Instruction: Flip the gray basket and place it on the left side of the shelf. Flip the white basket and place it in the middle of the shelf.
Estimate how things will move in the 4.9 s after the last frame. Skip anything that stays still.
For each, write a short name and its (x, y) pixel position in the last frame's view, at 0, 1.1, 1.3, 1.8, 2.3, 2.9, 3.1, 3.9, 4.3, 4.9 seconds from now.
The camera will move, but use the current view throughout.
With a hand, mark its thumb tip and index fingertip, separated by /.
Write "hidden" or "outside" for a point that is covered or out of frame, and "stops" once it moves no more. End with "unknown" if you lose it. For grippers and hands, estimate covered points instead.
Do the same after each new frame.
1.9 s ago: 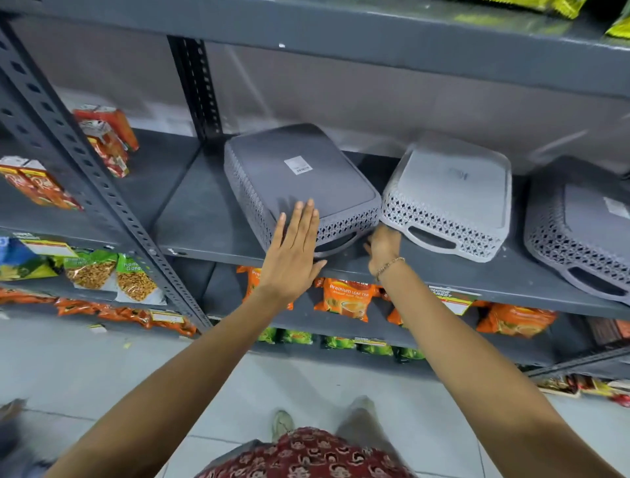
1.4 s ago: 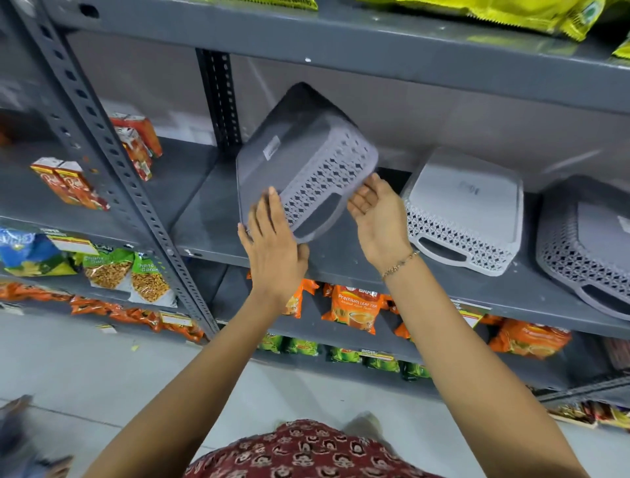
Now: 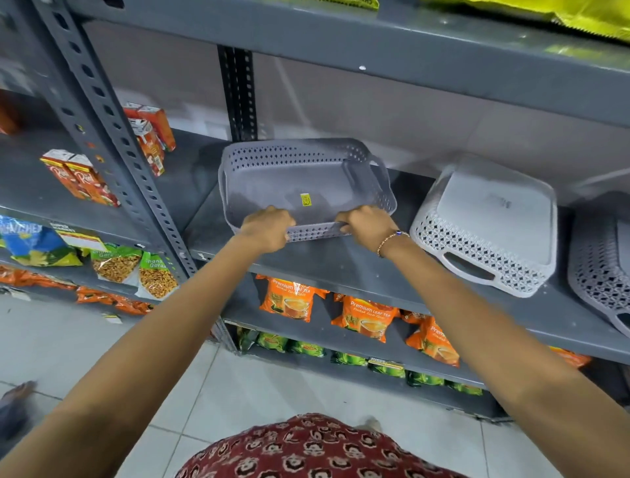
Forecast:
gray plastic basket: (305, 187) (282, 190) stops
white plastic basket: (487, 224) (487, 224) (495, 222) (488, 219) (497, 200) (474, 221) (472, 221) (478, 225) (474, 233) (481, 236)
left hand: (286, 235)/(287, 234) (443, 244)/(444, 205) (499, 273)/(502, 217) (497, 294)/(501, 228) (547, 228)/(493, 202) (462, 232)/(437, 232) (531, 234)/(484, 205) (459, 276)/(460, 273) (429, 270)/(437, 268) outside
right hand: (349, 226)/(342, 224) (485, 244)/(476, 240) (559, 278)/(544, 272) (554, 288)/(550, 282) (592, 255)/(577, 250) (562, 273)/(532, 261) (552, 265)/(529, 256) (520, 275)/(499, 267) (494, 283)/(473, 269) outside

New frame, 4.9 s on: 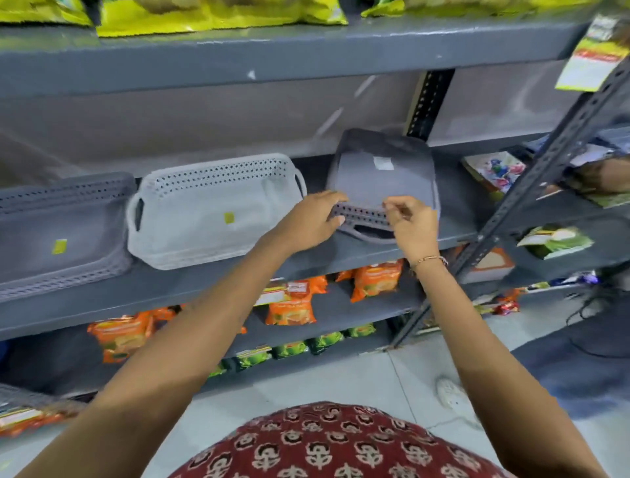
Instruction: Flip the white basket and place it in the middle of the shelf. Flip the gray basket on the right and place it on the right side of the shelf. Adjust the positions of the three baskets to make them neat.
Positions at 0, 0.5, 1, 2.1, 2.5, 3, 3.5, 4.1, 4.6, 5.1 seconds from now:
gray plastic basket: (384, 183) (378, 185) (385, 153) (389, 178) (384, 177) (383, 185) stops
left hand: (345, 217)/(348, 195) (389, 248)/(392, 194) (399, 212)/(380, 152) (372, 187)/(343, 171) (402, 224)/(401, 222) (356, 231)/(356, 229) (291, 242)/(287, 225) (289, 242)/(293, 230) stops
right hand: (394, 207)/(388, 205) (432, 242)/(430, 241) (453, 176)/(443, 169) (425, 203)/(416, 209) (432, 205)/(427, 204) (397, 225)/(398, 223) (395, 228)/(392, 221) (384, 225)/(377, 224) (384, 226)/(379, 227) (386, 223)/(374, 221)

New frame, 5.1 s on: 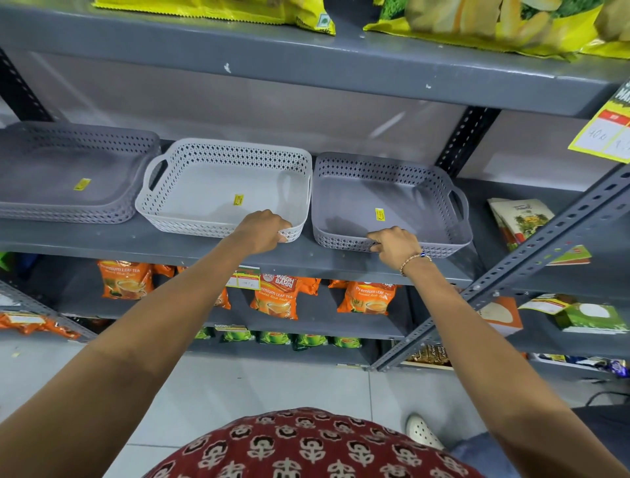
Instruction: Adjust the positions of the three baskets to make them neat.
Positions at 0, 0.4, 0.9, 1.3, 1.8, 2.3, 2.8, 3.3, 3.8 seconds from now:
gray plastic basket: (71, 172) (71, 172) (71, 172) (71, 172) (86, 175) (82, 177) (56, 175) (49, 177) (49, 177)
white plastic basket: (228, 189) (228, 190) (219, 189) (219, 189) (228, 188) (224, 187) (215, 189) (214, 187) (223, 191)
left hand: (278, 237)/(288, 225) (276, 238)/(286, 227) (264, 218)/(268, 200) (119, 191)/(122, 169) (97, 219)/(99, 218) (103, 223)/(110, 219) (105, 228)/(106, 221) (209, 216)/(219, 201) (260, 237)/(272, 222)
right hand: (378, 245)/(369, 239) (377, 245)/(367, 233) (331, 224)/(331, 210) (162, 209)/(167, 205) (171, 225)/(169, 211) (170, 225)/(167, 214) (151, 230)/(160, 215) (242, 206)/(246, 203) (353, 250)/(349, 231)

